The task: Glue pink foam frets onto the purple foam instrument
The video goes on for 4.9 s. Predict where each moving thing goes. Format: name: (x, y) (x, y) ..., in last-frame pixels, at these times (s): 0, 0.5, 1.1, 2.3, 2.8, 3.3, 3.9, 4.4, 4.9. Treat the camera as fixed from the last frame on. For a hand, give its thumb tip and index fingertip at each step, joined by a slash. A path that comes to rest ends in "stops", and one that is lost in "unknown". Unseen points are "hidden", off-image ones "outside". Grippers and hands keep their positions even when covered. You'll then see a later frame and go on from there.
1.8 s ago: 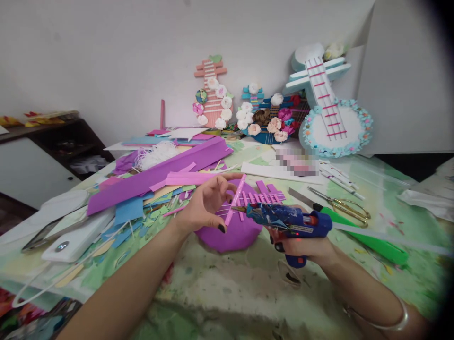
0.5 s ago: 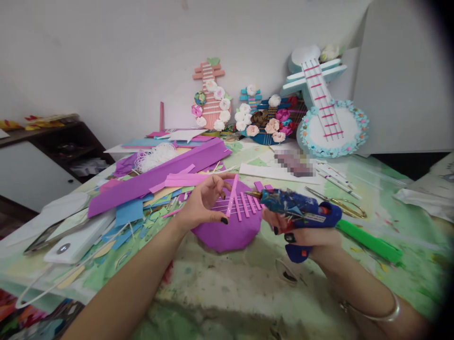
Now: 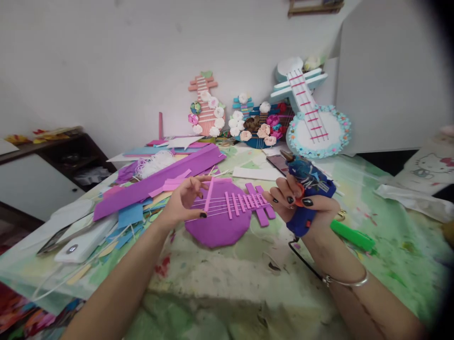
blue hot glue gun: (308, 183) (306, 184) (301, 184) stops
thin pink foam fret: (209, 196) (217, 205) (219, 206) (222, 207) stops
left hand: (209, 214)/(198, 193) (220, 220)/(211, 201) (221, 221)/(214, 202) (224, 222)/(221, 202) (224, 222)/(220, 203) (226, 222)/(222, 202) (226, 220)/(222, 201) (222, 218)/(222, 200) (224, 217)/(221, 201)
right hand: (306, 204)/(303, 197) (301, 205)/(298, 197) (298, 206)/(294, 201) (299, 209)/(294, 202) (300, 210)/(294, 203) (298, 210)/(294, 203) (300, 208)/(294, 202) (297, 208)/(294, 203) (294, 204)/(291, 203)

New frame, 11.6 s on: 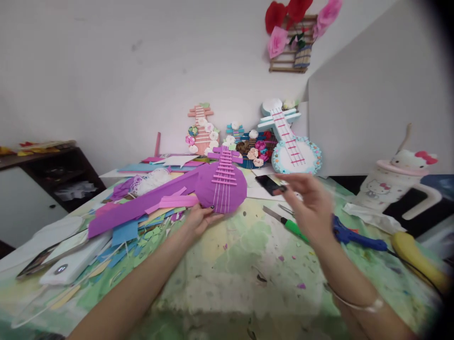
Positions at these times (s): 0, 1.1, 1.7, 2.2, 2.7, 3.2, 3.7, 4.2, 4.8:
thin pink foam fret: (223, 182) (234, 180) stops
purple foam instrument: (222, 184) (233, 185) stops
wide pink paper strip: (181, 201) (193, 205) (231, 225) (229, 222) (232, 223) (233, 215) (228, 192) (233, 188) (229, 187)
left hand: (215, 210)/(210, 194) (198, 203)/(199, 201) (234, 226)/(238, 228) (219, 227)/(222, 232) (220, 225)/(220, 227) (212, 210)/(215, 213) (224, 217)/(229, 202) (203, 210)/(204, 210) (234, 234)/(240, 216)
right hand: (276, 192)/(275, 182) (251, 214)/(247, 211) (246, 218)/(242, 215) (252, 221)/(247, 223) (250, 215)/(250, 216) (252, 208)/(255, 210) (256, 203)/(261, 205) (261, 199)/(264, 202) (259, 199)/(263, 203)

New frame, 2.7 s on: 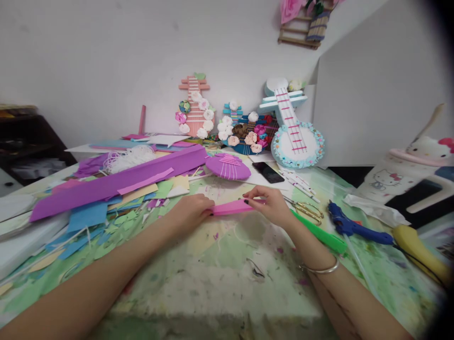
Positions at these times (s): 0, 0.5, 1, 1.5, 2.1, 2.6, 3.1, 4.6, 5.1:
wide pink paper strip: (227, 208) (228, 198) (224, 171) (230, 166) (226, 164) (225, 166) (224, 167) (231, 207) (228, 207)
left hand: (211, 211)/(211, 213) (203, 194)/(206, 198) (217, 201)/(223, 184) (192, 193)/(193, 194) (226, 222)/(235, 202) (223, 220)/(232, 210) (220, 208)/(218, 211) (214, 216)/(218, 204) (214, 217)/(215, 222)
right hand: (248, 200)/(248, 202) (251, 193)/(253, 195) (255, 188)/(260, 191) (261, 183)/(264, 187) (259, 183)/(263, 188) (260, 184)/(264, 188) (259, 184)/(262, 189) (262, 218)/(259, 217) (257, 215)/(248, 213)

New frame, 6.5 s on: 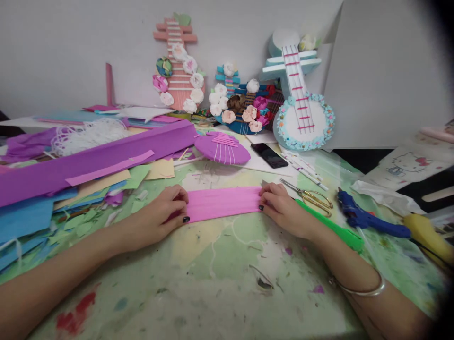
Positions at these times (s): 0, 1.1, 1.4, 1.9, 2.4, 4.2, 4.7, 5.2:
wide pink paper strip: (222, 202) (212, 206) (212, 206) (213, 206) (212, 206) (219, 206) stops
left hand: (188, 215)/(180, 222) (175, 224)/(171, 223) (178, 220)/(174, 222) (179, 218)/(172, 222) (177, 217)/(182, 216) (186, 231)/(191, 232) unknown
right hand: (264, 204)/(264, 212) (260, 214)/(241, 216) (247, 215)/(240, 216) (242, 210)/(245, 214) (246, 209)/(249, 210) (263, 209)/(255, 211) (260, 214)/(253, 220) unknown

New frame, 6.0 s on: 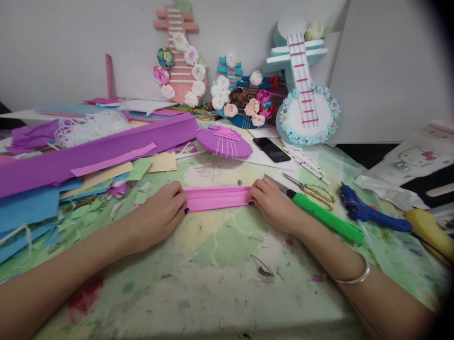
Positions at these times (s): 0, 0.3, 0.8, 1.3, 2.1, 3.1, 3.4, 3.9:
wide pink paper strip: (216, 197) (213, 197) (213, 198) (213, 198) (220, 199) (220, 199) (223, 198) (227, 198)
left hand: (188, 207)/(181, 215) (184, 206)/(167, 213) (181, 206)/(161, 210) (183, 205)/(190, 214) (202, 210)/(202, 214) (199, 208)/(194, 214) (196, 209)/(193, 212) (186, 209)/(196, 213)
right hand: (251, 198)/(252, 203) (251, 198)/(254, 200) (253, 198)/(260, 199) (255, 200)/(241, 206) (242, 207)/(239, 210) (244, 206)/(246, 210) (252, 206)/(255, 210) (261, 204)/(265, 205)

